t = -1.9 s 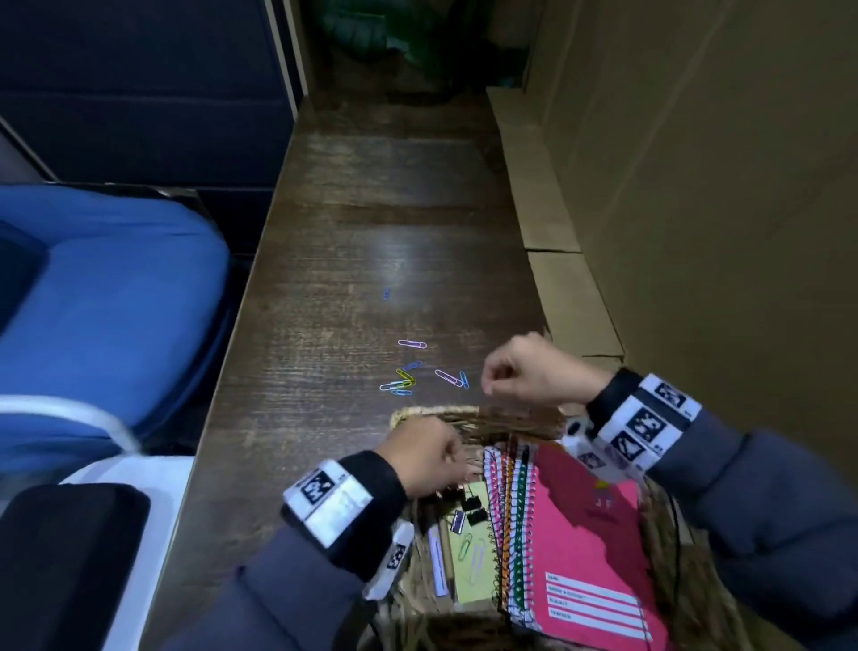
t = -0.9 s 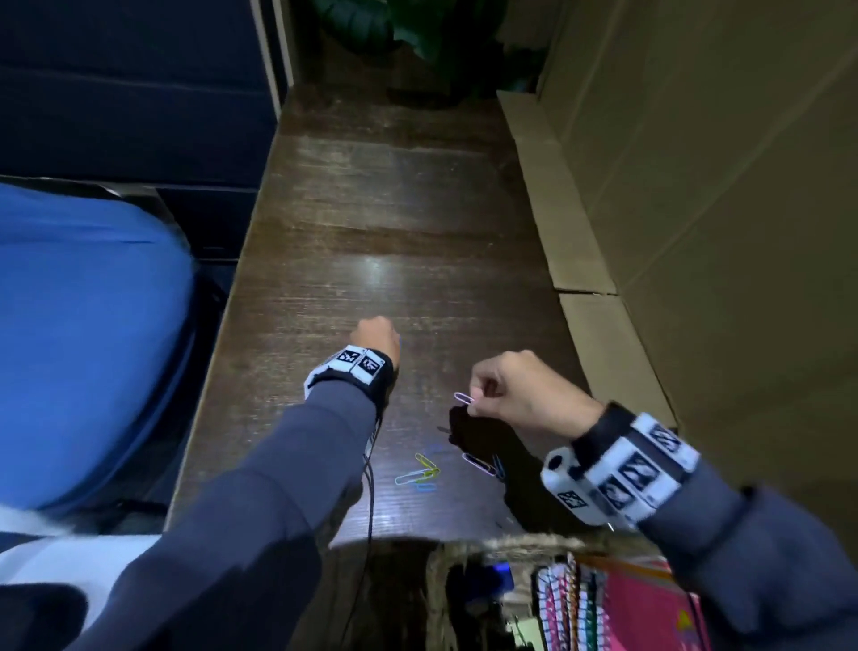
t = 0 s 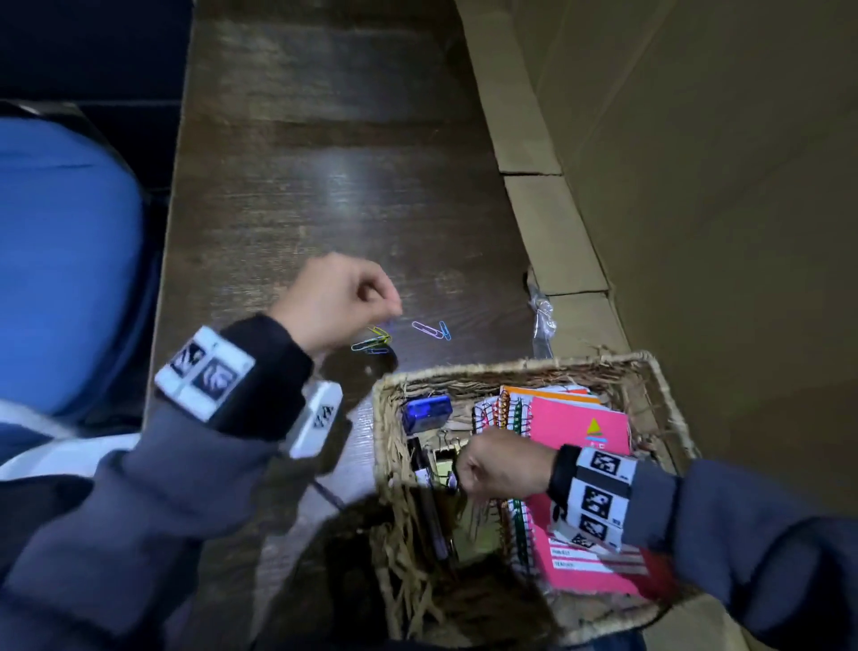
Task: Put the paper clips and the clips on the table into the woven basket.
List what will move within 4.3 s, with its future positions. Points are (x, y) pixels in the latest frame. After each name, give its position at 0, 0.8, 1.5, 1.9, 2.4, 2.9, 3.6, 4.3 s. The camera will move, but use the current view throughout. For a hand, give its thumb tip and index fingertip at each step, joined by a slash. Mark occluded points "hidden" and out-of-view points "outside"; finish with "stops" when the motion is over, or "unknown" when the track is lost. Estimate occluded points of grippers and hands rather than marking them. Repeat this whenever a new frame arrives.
purple paper clip: (386, 318) (386, 318) (379, 324) (392, 326) (415, 330) hidden hidden hidden
white paper clip: (365, 345) (365, 345) (365, 345) (370, 341) (339, 325) (414, 373) hidden hidden
left hand: (398, 311)/(397, 308) (476, 479)/(469, 466) (358, 349)/(356, 340) (354, 344)/(357, 340) (340, 336)/(342, 321) (434, 382)/(429, 376) (478, 480)/(460, 463) (314, 371)/(328, 365)
right hand: (480, 484)/(478, 499) (504, 422)/(505, 422) (390, 317)/(383, 315) (388, 318)/(394, 317) (427, 341)/(425, 340) (477, 500)/(475, 499) (504, 415)/(503, 424) (374, 321)/(377, 315)

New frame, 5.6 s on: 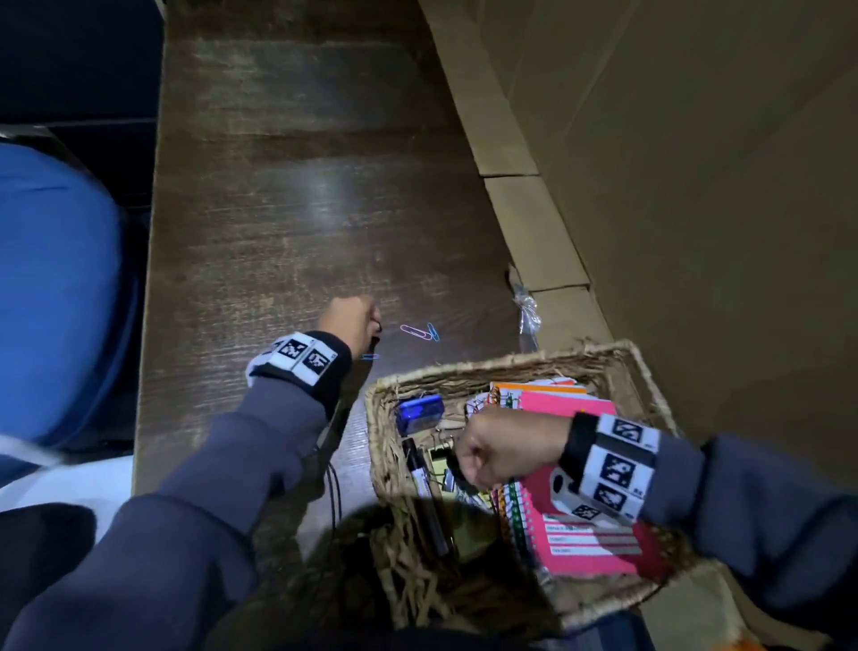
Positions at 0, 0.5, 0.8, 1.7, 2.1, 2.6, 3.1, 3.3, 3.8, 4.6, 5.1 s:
light blue paper clip: (370, 357) (370, 357) (370, 357) (370, 357) (369, 356) (365, 338) (359, 315) hidden hidden hidden hidden
pink paper clip: (416, 332) (416, 332) (416, 332) hidden hidden (417, 281) hidden hidden hidden hidden hidden
left hand: (372, 321)/(376, 321) (462, 410)/(463, 408) (466, 485)/(462, 488) (323, 369)/(333, 366) (357, 360)/(361, 355) (356, 360)/(362, 352) (358, 319)/(364, 317) (441, 413)/(442, 412) (474, 495)/(465, 479) (295, 416)/(299, 399) (300, 403)/(306, 389)
right hand: (486, 474)/(478, 485) (476, 467)/(479, 482) (499, 409)/(502, 419) (416, 337)/(423, 317) (409, 336)/(410, 322) (429, 285)/(415, 279) (477, 475)/(471, 479) (475, 488)/(467, 491) (502, 440)/(495, 434) (431, 333)/(441, 311) (427, 312)/(430, 305)

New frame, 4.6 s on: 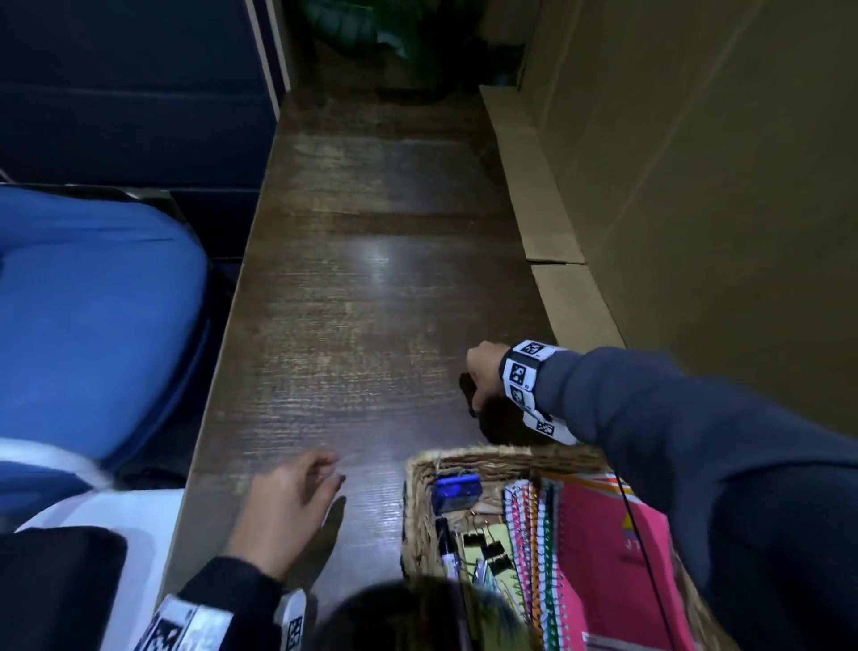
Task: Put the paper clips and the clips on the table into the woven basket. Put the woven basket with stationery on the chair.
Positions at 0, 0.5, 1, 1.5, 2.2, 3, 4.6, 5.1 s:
left hand: (336, 478)/(343, 461) (342, 464)/(349, 451) (394, 449)/(403, 428) (545, 601)/(513, 587) (570, 563)/(527, 556) (559, 568)/(504, 530) unknown
right hand: (474, 409)/(485, 387) (471, 387)/(474, 380) (506, 596)/(501, 588) (633, 534)/(639, 543) (628, 562)/(635, 501) (625, 575)/(638, 520) unknown

